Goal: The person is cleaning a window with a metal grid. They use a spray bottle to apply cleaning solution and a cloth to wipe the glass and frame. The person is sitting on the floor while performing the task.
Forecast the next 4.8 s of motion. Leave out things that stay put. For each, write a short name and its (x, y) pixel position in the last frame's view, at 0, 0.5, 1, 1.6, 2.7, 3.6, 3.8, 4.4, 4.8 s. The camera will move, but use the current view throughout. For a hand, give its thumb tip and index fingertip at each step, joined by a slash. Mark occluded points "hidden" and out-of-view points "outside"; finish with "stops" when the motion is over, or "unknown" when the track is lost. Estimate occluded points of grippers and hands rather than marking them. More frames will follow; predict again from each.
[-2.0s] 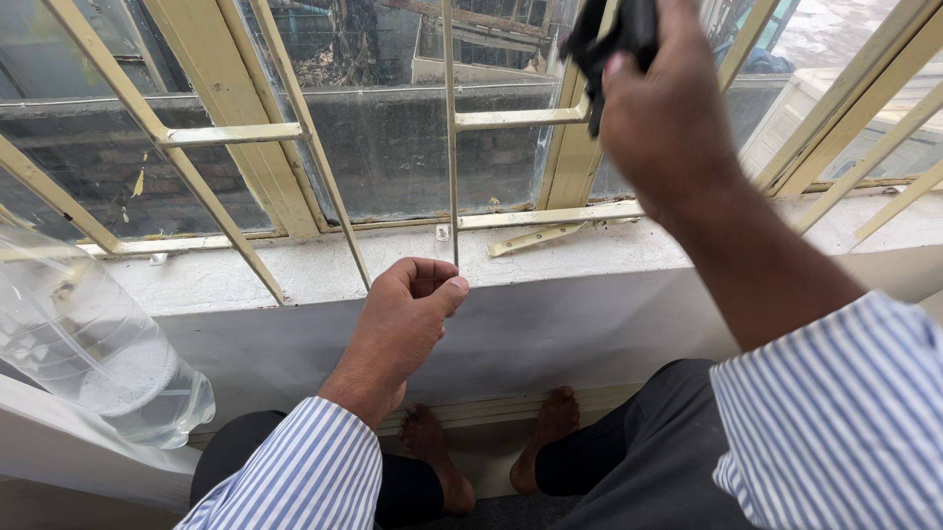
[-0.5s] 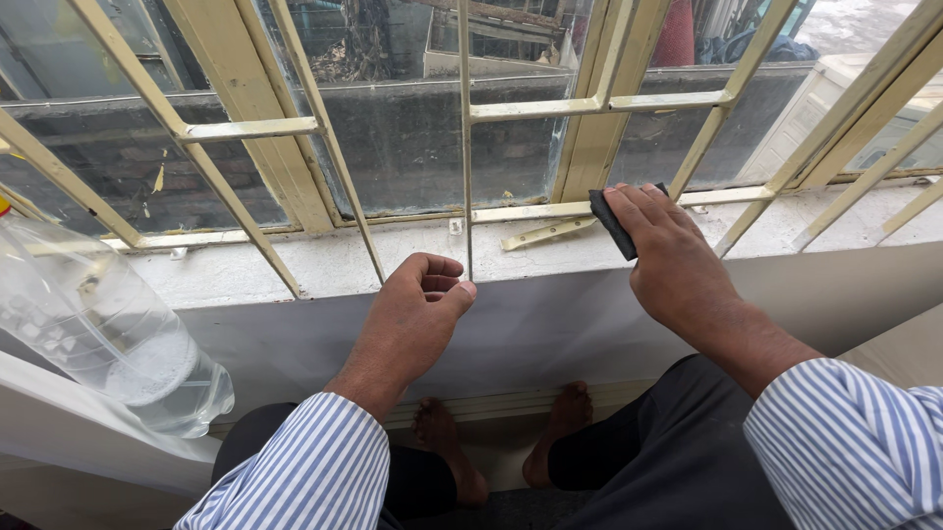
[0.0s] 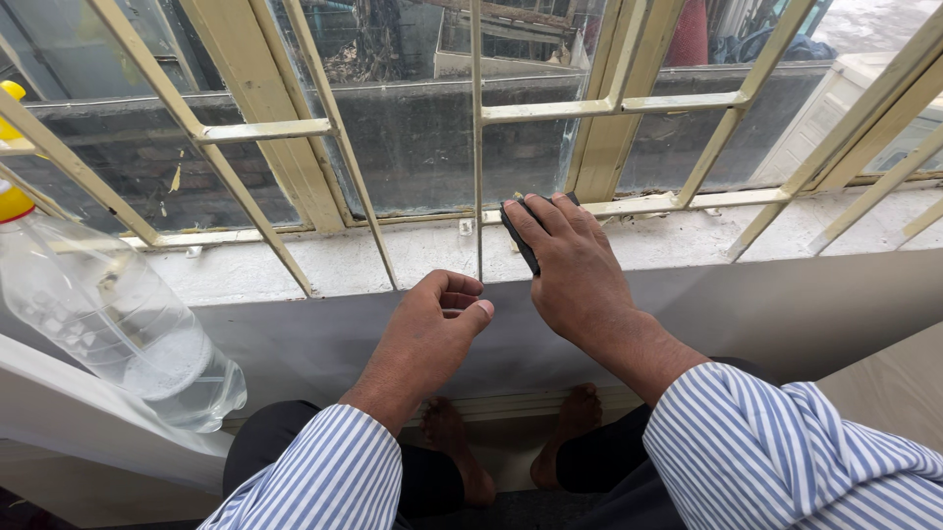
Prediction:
black cloth: (526, 231) (618, 221) (532, 233) (716, 279) (706, 237) (703, 237) (668, 236) (636, 243) (539, 258)
left hand: (485, 306)/(474, 294) (490, 307)/(481, 295) (494, 309)/(482, 298) (499, 311)/(487, 297) (499, 313)/(489, 300) stops
right hand: (550, 261)/(513, 204) (645, 251)/(610, 195) (552, 255)/(520, 211) (737, 257)/(729, 244) (748, 212)/(740, 212) (748, 221)/(745, 230) (709, 210)/(709, 210) (664, 217)/(662, 212) (568, 234)/(562, 231)

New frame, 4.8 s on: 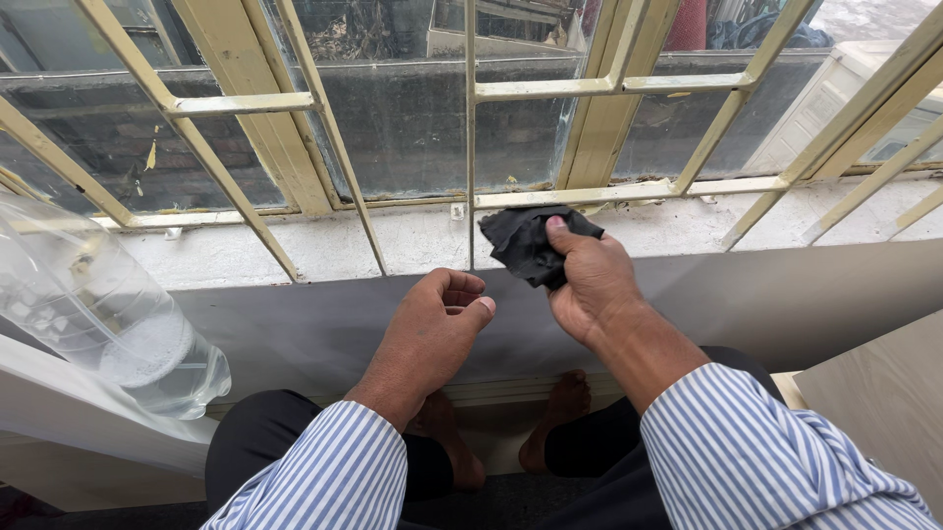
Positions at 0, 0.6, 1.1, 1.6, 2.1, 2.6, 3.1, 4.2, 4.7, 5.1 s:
black cloth: (530, 243) (574, 235) (601, 232) (537, 234) (619, 217) (598, 225) (571, 224) (630, 225) (637, 229) (759, 180)
left hand: (488, 305)/(476, 292) (484, 303)/(472, 291) (485, 317)/(474, 305) (492, 328)/(483, 318) (481, 334)/(475, 324) (476, 328)/(473, 320) (477, 331)/(474, 321) (469, 332)/(464, 322) (482, 320)/(476, 311) (484, 308)/(478, 300)
right hand: (560, 218)/(554, 216) (604, 209)/(604, 206) (633, 207)/(624, 202) (558, 219)/(547, 214) (642, 205)/(639, 211) (621, 209)/(607, 210) (592, 206)/(582, 211) (652, 210)/(644, 212) (664, 214)/(646, 219) (811, 152)/(813, 126)

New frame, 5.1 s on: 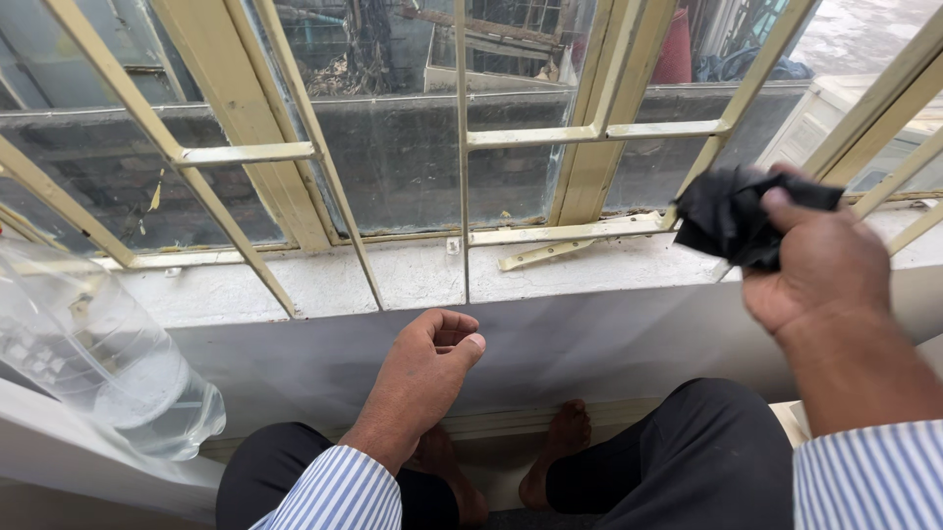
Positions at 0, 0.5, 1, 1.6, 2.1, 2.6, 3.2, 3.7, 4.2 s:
black cloth: (737, 215) (736, 148) (699, 196) (713, 173) (753, 121) (718, 182) (706, 200) (737, 150) (751, 130)
left hand: (478, 340)/(472, 332) (484, 339)/(480, 333) (494, 335)/(488, 326) (495, 331)/(487, 318) (497, 331)/(488, 317) (494, 340)/(485, 325) (492, 345)/(482, 331) stops
right hand: (782, 189)/(783, 165) (775, 114)/(756, 110) (691, 194)/(690, 188) (706, 173)/(720, 137) (739, 126)/(766, 59) (709, 186)/(723, 131) (699, 201)/(710, 151) (728, 160)/(748, 102) (741, 141)/(769, 95)

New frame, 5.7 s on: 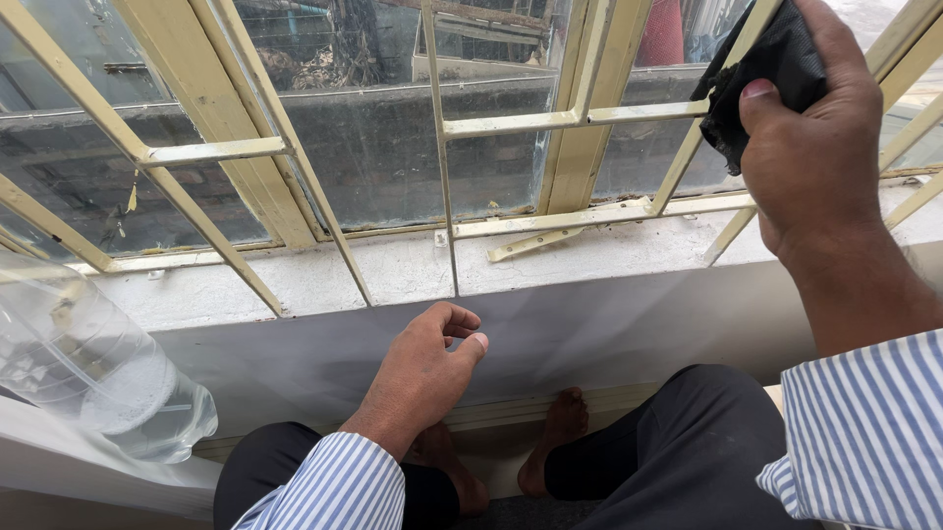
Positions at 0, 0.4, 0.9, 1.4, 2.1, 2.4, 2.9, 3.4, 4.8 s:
black cloth: (759, 74) (727, 122) (738, 111) (807, 9) outside (850, 66) (895, 10) (858, 76) (801, 153)
left hand: (481, 340)/(472, 328) (482, 339)/(474, 327) (488, 337)/(480, 324) (503, 339)/(495, 324) (545, 344)/(536, 329) (555, 345)/(545, 330) (568, 349)/(557, 334) (564, 350)/(552, 337) (557, 357)/(546, 343)
right hand: (744, 83)/(770, 6) (718, 124)/(737, 60) (726, 113)/(751, 41) (795, 16)/outside outside (879, 113)/(795, 76) (917, 25)/outside (855, 130)/(830, 82) (823, 188)/(783, 143)

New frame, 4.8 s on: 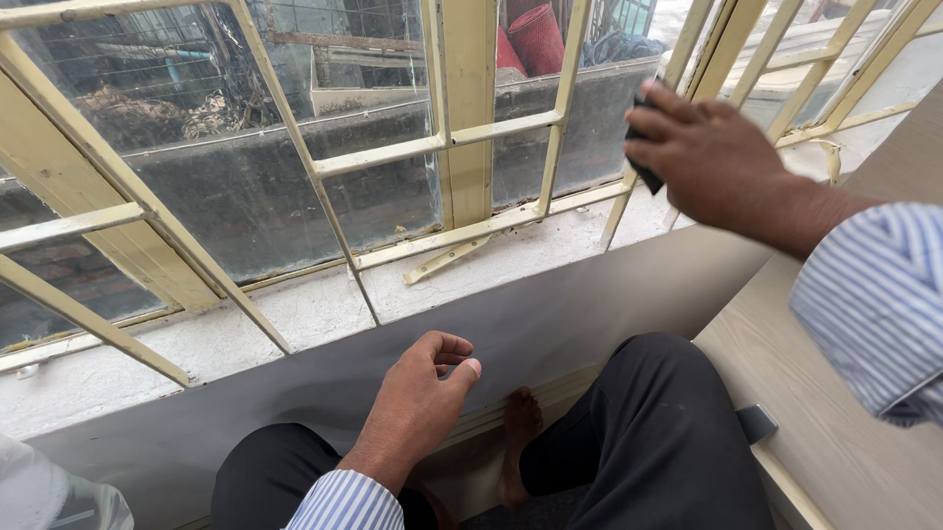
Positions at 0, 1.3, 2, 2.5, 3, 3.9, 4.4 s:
black cloth: (647, 144) (624, 172) (632, 142) (667, 37) (673, 80) (636, 142) (653, 105)
left hand: (473, 367)/(464, 356) (458, 379)/(450, 369) (464, 383)/(455, 373) stops
right hand: (670, 171)/(631, 137) (645, 185)/(613, 157) (652, 161)/(626, 128) (699, 45)/(697, 42) (699, 70)/(693, 45) (635, 151)/(645, 112) (644, 121)/(660, 70)

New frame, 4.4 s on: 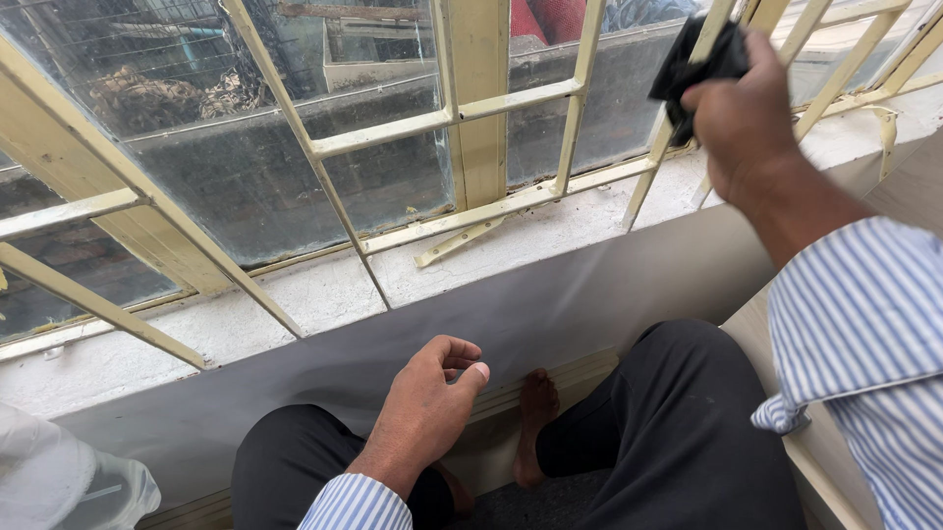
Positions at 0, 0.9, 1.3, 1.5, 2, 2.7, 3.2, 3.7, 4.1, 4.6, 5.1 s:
black cloth: (695, 71) (672, 133) (717, 47) (700, 77) (694, 97) (670, 143) (677, 123) (726, 32) (667, 158) (691, 93) (653, 216)
right hand: (684, 90)/(705, 31) (664, 155)/(674, 107) (720, 56)/(728, 15) (693, 93)/(705, 37) (692, 95)/(697, 52) (666, 141)/(670, 114) (670, 125)/(682, 92) (720, 41)/outside (666, 166)/(671, 131) (698, 106)/(704, 63) (656, 216)/(645, 192)

